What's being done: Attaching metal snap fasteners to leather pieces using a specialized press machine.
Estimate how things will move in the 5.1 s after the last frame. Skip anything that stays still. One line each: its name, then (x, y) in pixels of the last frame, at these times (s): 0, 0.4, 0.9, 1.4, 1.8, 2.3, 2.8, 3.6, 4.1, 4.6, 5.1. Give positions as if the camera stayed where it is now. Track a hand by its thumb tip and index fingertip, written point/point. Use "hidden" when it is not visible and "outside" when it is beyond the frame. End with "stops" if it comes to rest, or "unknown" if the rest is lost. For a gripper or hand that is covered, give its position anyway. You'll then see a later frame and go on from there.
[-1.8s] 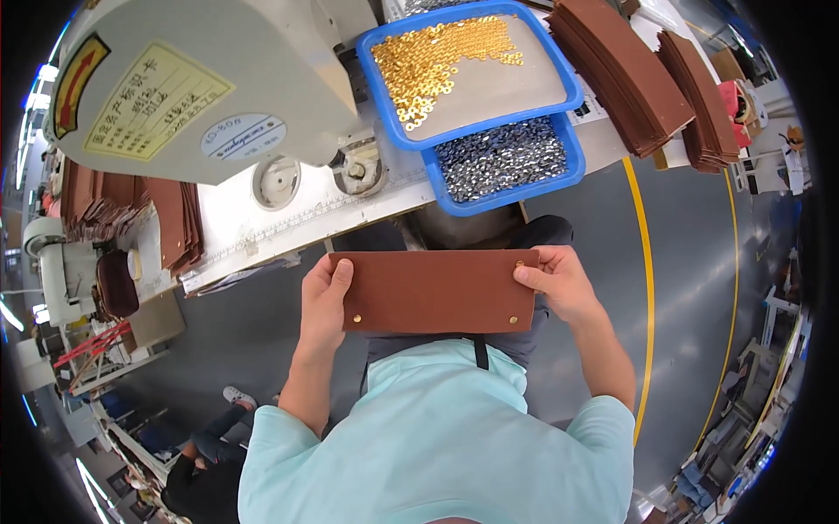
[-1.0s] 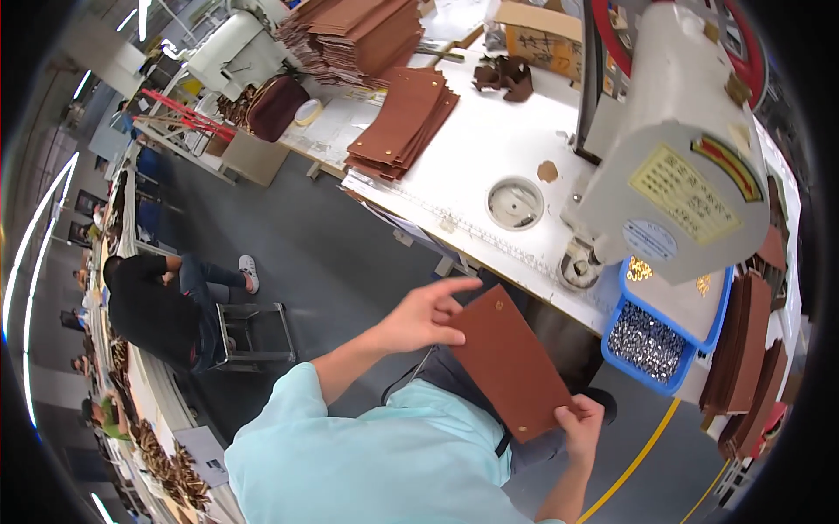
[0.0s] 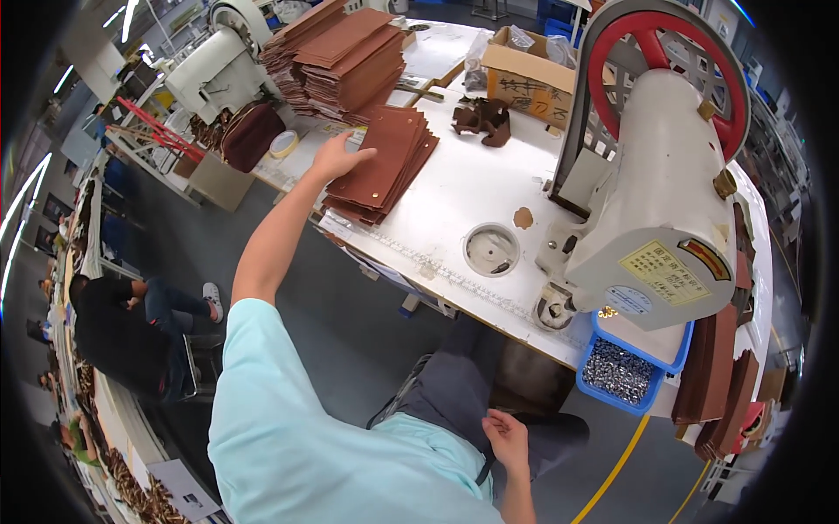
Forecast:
brown leather piece: (716, 364) (716, 364) (716, 364) (715, 360) (720, 358) (592, 413) (516, 403) (529, 419) (537, 440) (549, 428) (527, 444)
left hand: (375, 159)/(349, 134) (379, 157)/(354, 108) (443, 269)/(429, 275) (505, 441)/(500, 436) (497, 426)/(491, 420) (580, 403)/(591, 389) (516, 372)/(522, 365) (535, 387)/(537, 381) (545, 412)/(554, 404) (531, 432)/(545, 422) (513, 448)/(518, 441)
right hand: (484, 423)/(488, 411) (500, 418)/(507, 401) (701, 395)/(717, 388) (708, 386)/(724, 382) (718, 390)/(735, 386) (588, 459)/(594, 447) (639, 299)/(641, 294) (604, 384)/(606, 375) (554, 425)/(562, 423) (548, 433)/(554, 431) (599, 364)/(601, 358)

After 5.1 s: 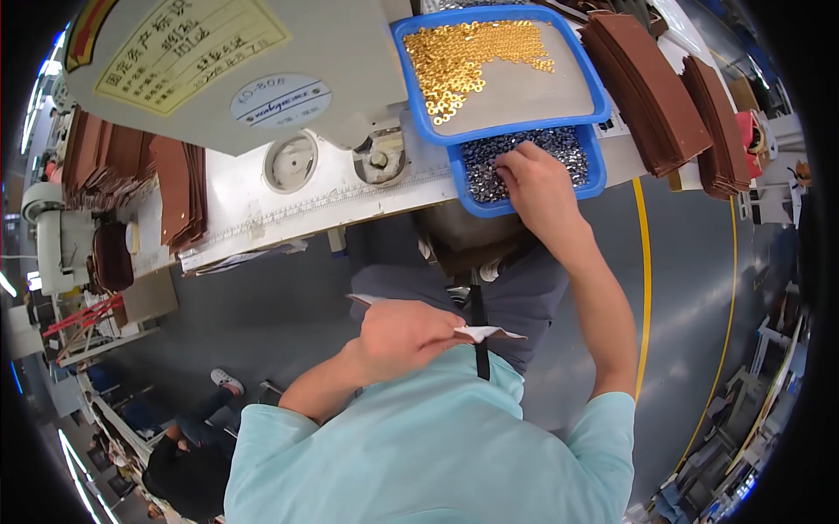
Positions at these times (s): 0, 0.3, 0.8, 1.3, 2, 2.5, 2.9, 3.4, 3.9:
brown leather piece: (452, 329) (434, 318) (444, 318) (434, 306) (455, 326) (440, 305) (473, 313) (474, 306) (443, 309)
left hand: (458, 334)/(451, 327) (456, 354)/(459, 352) (476, 357)/(476, 352) (470, 351)/(469, 357) (442, 326)/(449, 323) (457, 315)/(460, 269) (471, 331)/(483, 286) (449, 307)/(456, 293) (432, 286)/(438, 252)
right hand: (502, 172)/(499, 165) (510, 197)/(508, 188) (503, 350)/(496, 341) (489, 358)/(482, 350) (448, 346)/(451, 318) (454, 317)/(464, 310) (470, 324)/(471, 310) (539, 88)/(538, 71) (539, 59)/(537, 58)

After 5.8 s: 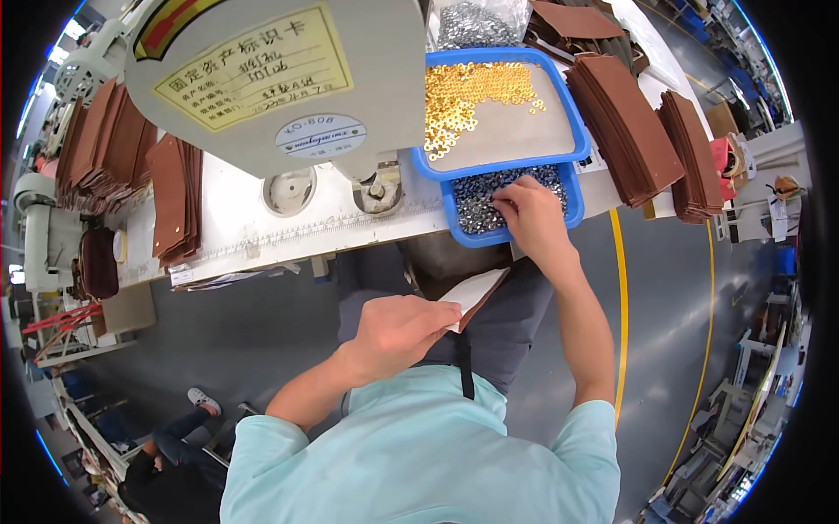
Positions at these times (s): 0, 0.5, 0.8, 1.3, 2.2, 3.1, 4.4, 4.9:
brown leather piece: (469, 299) (448, 315) (440, 327) (443, 314) (466, 333) (459, 302) (439, 313) (452, 327)
left hand: (447, 323)/(453, 316) (439, 349)/(446, 346) (441, 354)/(448, 350) (447, 341)/(450, 338) (459, 338)/(466, 315) (385, 323)/(386, 308) (434, 275)/(444, 251) (456, 295)/(468, 265)
right hand: (500, 204)/(498, 196) (469, 344)/(462, 337) (464, 350)/(457, 346) (468, 340)/(463, 332) (466, 332)/(465, 317) (506, 287)/(507, 270) (471, 256)/(468, 247) (470, 291)/(473, 279)

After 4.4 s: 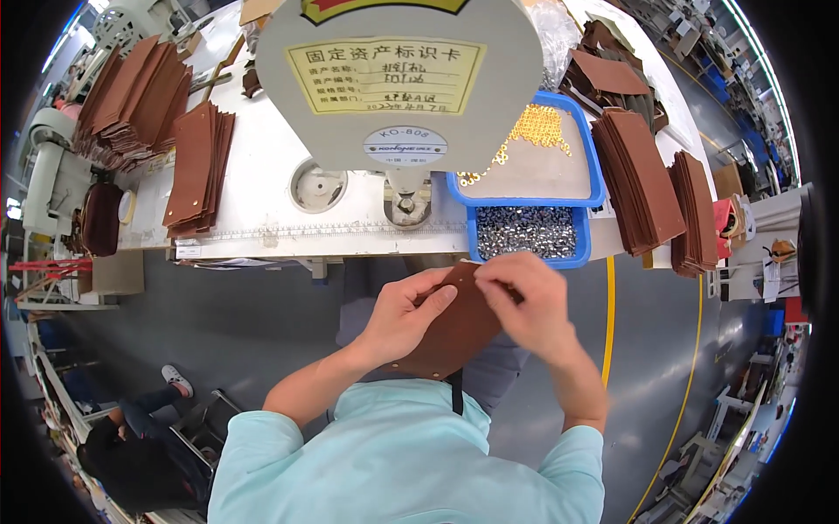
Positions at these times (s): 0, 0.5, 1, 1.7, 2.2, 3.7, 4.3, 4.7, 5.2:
brown leather piece: (450, 327) (460, 342) (475, 344) (490, 341) (487, 357) (479, 359) (466, 355) (465, 355) (459, 314)
left hand: (450, 292)/(461, 271) (468, 312)/(483, 286) (476, 321)/(484, 299) (481, 358)/(478, 356) (474, 352)/(486, 351) (473, 370)/(480, 364) (473, 371)/(482, 327) (470, 369)/(475, 332) (445, 323)/(460, 292)
right hand: (489, 278)/(488, 270) (481, 311)/(486, 300) (497, 303)/(498, 295) (508, 234)/(507, 228) (503, 346)/(503, 333) (490, 379)/(489, 359) (473, 355)/(478, 340) (472, 353)/(477, 344) (518, 242)/(512, 232)

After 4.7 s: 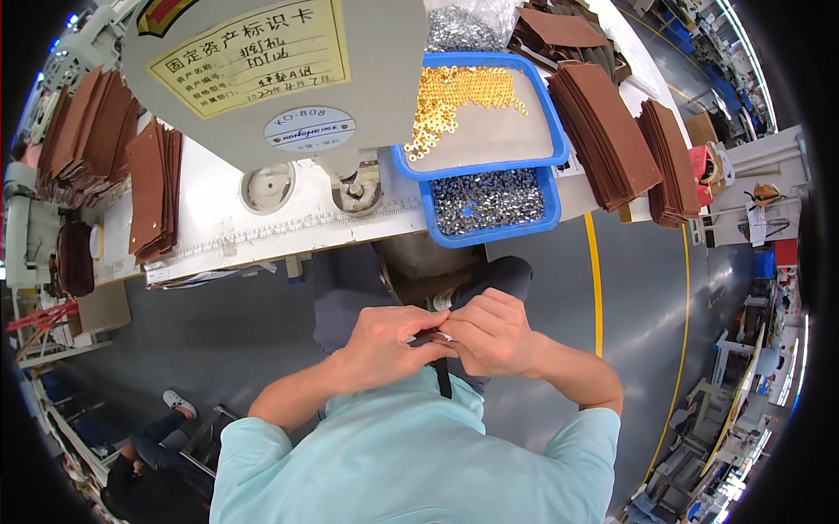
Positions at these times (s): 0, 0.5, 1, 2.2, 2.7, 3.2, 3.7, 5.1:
brown leather piece: (439, 338) (426, 296) (424, 307) (422, 310) (408, 308) (413, 316) (407, 322) (425, 317)
left hand: (447, 352)/(446, 313) (413, 307)/(424, 273) (414, 290)/(423, 278) (413, 291)/(428, 286) (399, 286)/(414, 281) (415, 292)/(434, 284) (420, 308)/(432, 297) (424, 344)/(428, 344)
right hand: (446, 335)/(449, 325) (482, 211)/(475, 203) (479, 203)/(480, 196) (485, 157)/(484, 146) (474, 123)/(471, 118) (441, 290)/(442, 285) (433, 302)/(432, 281) (452, 340)/(444, 336)

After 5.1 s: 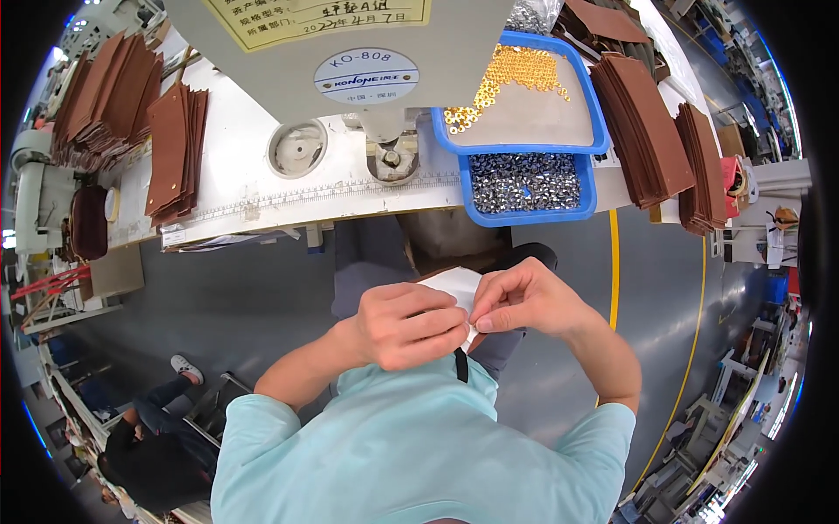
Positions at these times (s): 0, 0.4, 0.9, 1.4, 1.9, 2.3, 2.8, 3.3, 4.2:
brown leather piece: (456, 296) (450, 293) (466, 319) (449, 313) (303, 261) (137, 157) (164, 159) (164, 136) (156, 143)
brown leather piece: (650, 126) (650, 126) (650, 126) (650, 126) (650, 126) (650, 126) (650, 126) (650, 124) (518, 247)
left hand: (451, 325)/(458, 325) (448, 318)/(451, 315) (454, 320)/(465, 309) (461, 332)/(462, 277) (325, 290)/(315, 266) (133, 168)/(128, 153) (190, 155)/(156, 130) (190, 163)/(170, 144) (469, 264)/(473, 219)
right hand: (481, 322)/(473, 317) (472, 320)/(464, 311) (471, 322)/(473, 304) (475, 306)/(472, 297) (445, 299)/(439, 266) (453, 302)/(446, 282) (488, 273)/(487, 256) (645, 172)/(680, 140) (579, 267)/(587, 253)

